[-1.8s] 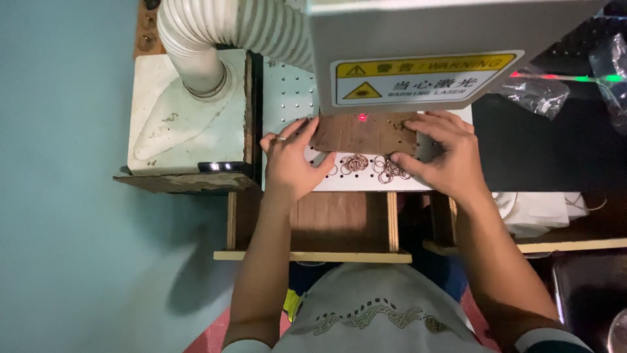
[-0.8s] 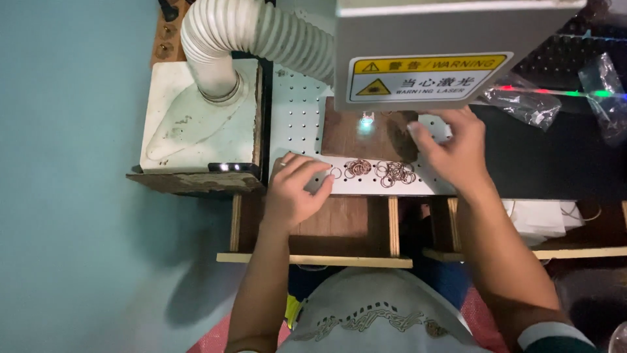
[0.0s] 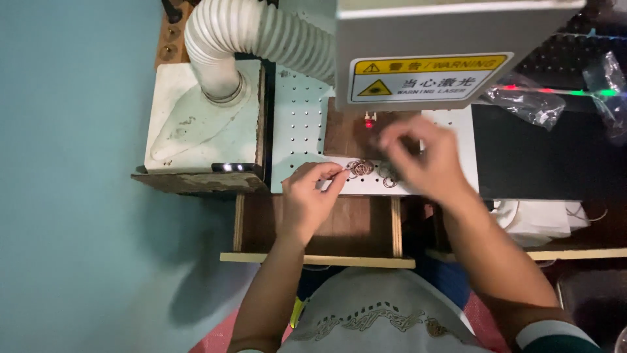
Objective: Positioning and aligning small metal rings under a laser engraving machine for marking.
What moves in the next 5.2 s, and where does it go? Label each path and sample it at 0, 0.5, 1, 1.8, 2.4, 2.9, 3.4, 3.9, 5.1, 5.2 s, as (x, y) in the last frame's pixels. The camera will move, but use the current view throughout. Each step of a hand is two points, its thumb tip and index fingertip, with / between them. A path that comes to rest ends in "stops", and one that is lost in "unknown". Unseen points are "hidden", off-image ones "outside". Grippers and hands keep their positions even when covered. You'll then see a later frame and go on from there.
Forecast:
small copper ring: (347, 171) (364, 166) (363, 180) (369, 124) stops
left hand: (346, 173)/(341, 172) (365, 177)/(364, 160) (368, 184)/(355, 179) (362, 132)/(356, 116) (358, 126)/(360, 120) (358, 126)/(359, 121) (347, 169)/(320, 120) (339, 161)/(321, 126) stops
right hand: (385, 142)/(381, 142) (367, 161)/(361, 154) (367, 182)/(364, 179) (382, 127)/(381, 120) (378, 122)/(379, 119) (378, 121)/(378, 119) (396, 167)/(410, 127) stops

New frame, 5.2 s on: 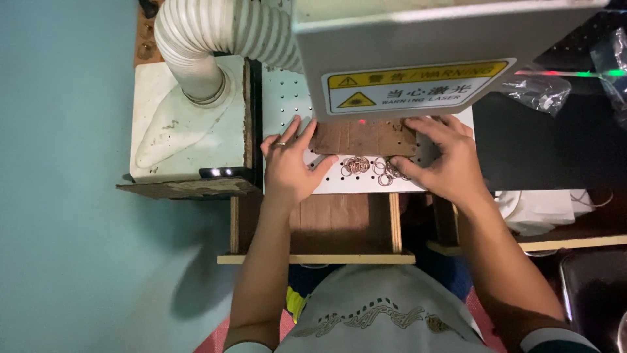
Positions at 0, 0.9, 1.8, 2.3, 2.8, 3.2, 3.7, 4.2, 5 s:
small copper ring: hidden hidden hidden hidden hidden (390, 170) (404, 166) (419, 157) (379, 176)
left hand: (335, 159)/(313, 120) (333, 161)/(318, 120) (333, 156)/(325, 142) (397, 188)/(396, 182) (386, 177)/(384, 176) (385, 182)/(382, 183) (381, 184)/(379, 183) (381, 182)/(380, 179) (371, 176)/(374, 174)
right hand: (396, 163)/(406, 125) (415, 126)/(414, 104) (391, 88)/(393, 75) (414, 109)/(413, 109) (402, 177)/(403, 169) (394, 174)/(393, 173) (409, 167)/(407, 166) (423, 156)/(427, 150) (379, 176)/(382, 182)

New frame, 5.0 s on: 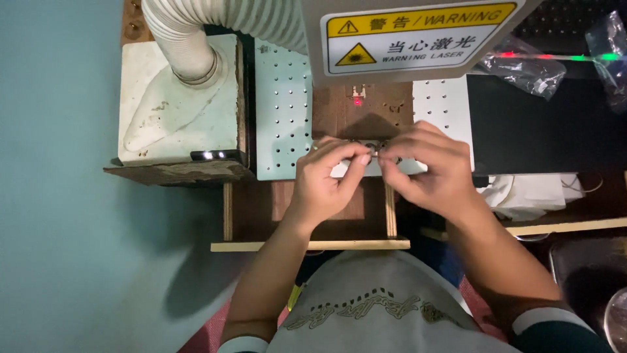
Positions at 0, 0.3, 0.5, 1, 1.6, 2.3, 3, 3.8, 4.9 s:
small copper ring: (374, 153) (363, 102) (358, 99) (357, 99) (357, 99) (357, 99) (357, 99) (357, 99) hidden
left hand: (366, 154)/(369, 152) (339, 108)/(343, 100) (345, 105)/(343, 97) (348, 102)/(349, 97) (333, 141)/(308, 97) (332, 143)/(311, 98) (330, 143)/(310, 99) (328, 145)/(306, 96) (324, 142)/(305, 99)
right hand: (375, 153)/(378, 159) (369, 108)/(371, 102) (376, 103)/(377, 101) (368, 96)/(373, 94) (393, 144)/(405, 103) (397, 143)/(406, 105) (393, 143)/(405, 104) (409, 128)/(417, 98) (404, 100)/(404, 105)

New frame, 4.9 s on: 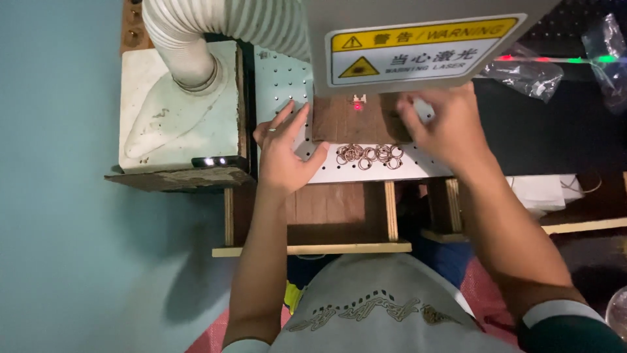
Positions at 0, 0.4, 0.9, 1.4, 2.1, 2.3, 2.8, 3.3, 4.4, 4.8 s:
small copper ring: (394, 164) (392, 165) (408, 148) (416, 144) (359, 106) stops
left hand: (325, 147)/(306, 105) (326, 147)/(309, 106) (315, 137)/(301, 107) (313, 134)/(303, 113) (349, 118)/(344, 104) (349, 115)/(344, 105) (347, 115)/(346, 107) (352, 109)/(352, 103) (332, 146)/(311, 106) (331, 146)/(310, 106)
right hand: (404, 106)/(405, 111) (397, 171)/(398, 159) (414, 151)/(410, 146) (432, 149)/(425, 145) (372, 103)/(376, 101) (367, 103)/(375, 104) (369, 108)/(375, 107) (370, 108)/(369, 103) (390, 143)/(402, 106) (392, 144)/(402, 107)

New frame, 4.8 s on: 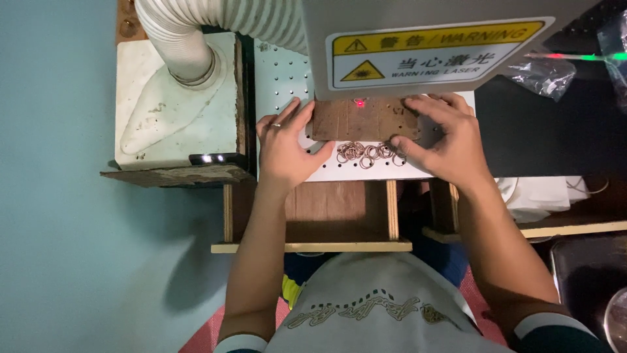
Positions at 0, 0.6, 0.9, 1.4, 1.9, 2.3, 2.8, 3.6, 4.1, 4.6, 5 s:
small copper ring: hidden hidden (399, 160) (399, 160) (399, 160) (399, 160) (417, 145) (366, 140) (361, 105) stops
left hand: (333, 144)/(312, 102) (332, 145)/(311, 102) (333, 145)/(309, 98) (332, 148)/(307, 98) (331, 147)/(307, 99) (330, 147)/(305, 99) (328, 141)/(307, 99) (360, 141)/(364, 137) (346, 109)/(344, 99) (350, 105)/(351, 100) (353, 105)/(353, 101)
right hand: (395, 143)/(407, 104) (395, 142)/(407, 104) (399, 140)/(411, 102) (432, 87)/(427, 74) (376, 100)/(374, 93) (427, 110)/(429, 104) (425, 144)/(436, 144) (369, 143)/(370, 137) (377, 102)/(383, 107) (370, 106)/(375, 107) (372, 104)/(377, 103)

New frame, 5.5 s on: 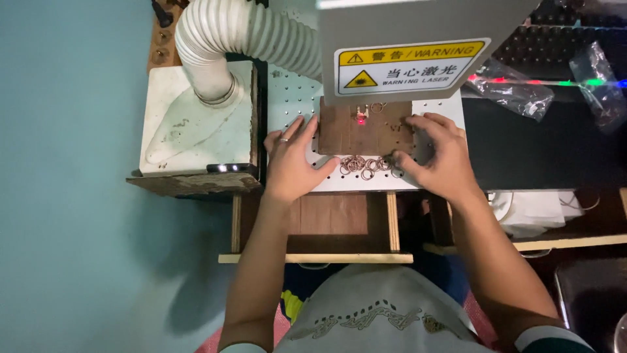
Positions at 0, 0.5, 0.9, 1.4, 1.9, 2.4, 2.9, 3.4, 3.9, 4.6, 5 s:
small copper ring: (397, 172) (397, 172) (397, 172) (397, 172) (397, 172) (397, 172) (397, 172) (394, 167) (400, 163) (426, 154) (396, 162)
left hand: (336, 162)/(314, 118) (336, 159)/(318, 122) (337, 161)/(318, 123) (338, 160)/(317, 122) (337, 163)/(312, 121) (338, 163)/(313, 122) (338, 163)/(314, 122) (338, 158)/(319, 121) (337, 159)/(313, 123) (338, 147)/(332, 138) (391, 172)/(387, 153)
right hand: (401, 155)/(410, 122) (401, 153)/(408, 121) (403, 154)/(408, 121) (402, 154)/(409, 121) (406, 152)/(411, 123) (409, 119)/(413, 103) (380, 98)/(383, 85) (396, 177)/(398, 166) (402, 176)/(403, 167) (434, 151)/(430, 147) (407, 165)/(433, 168)

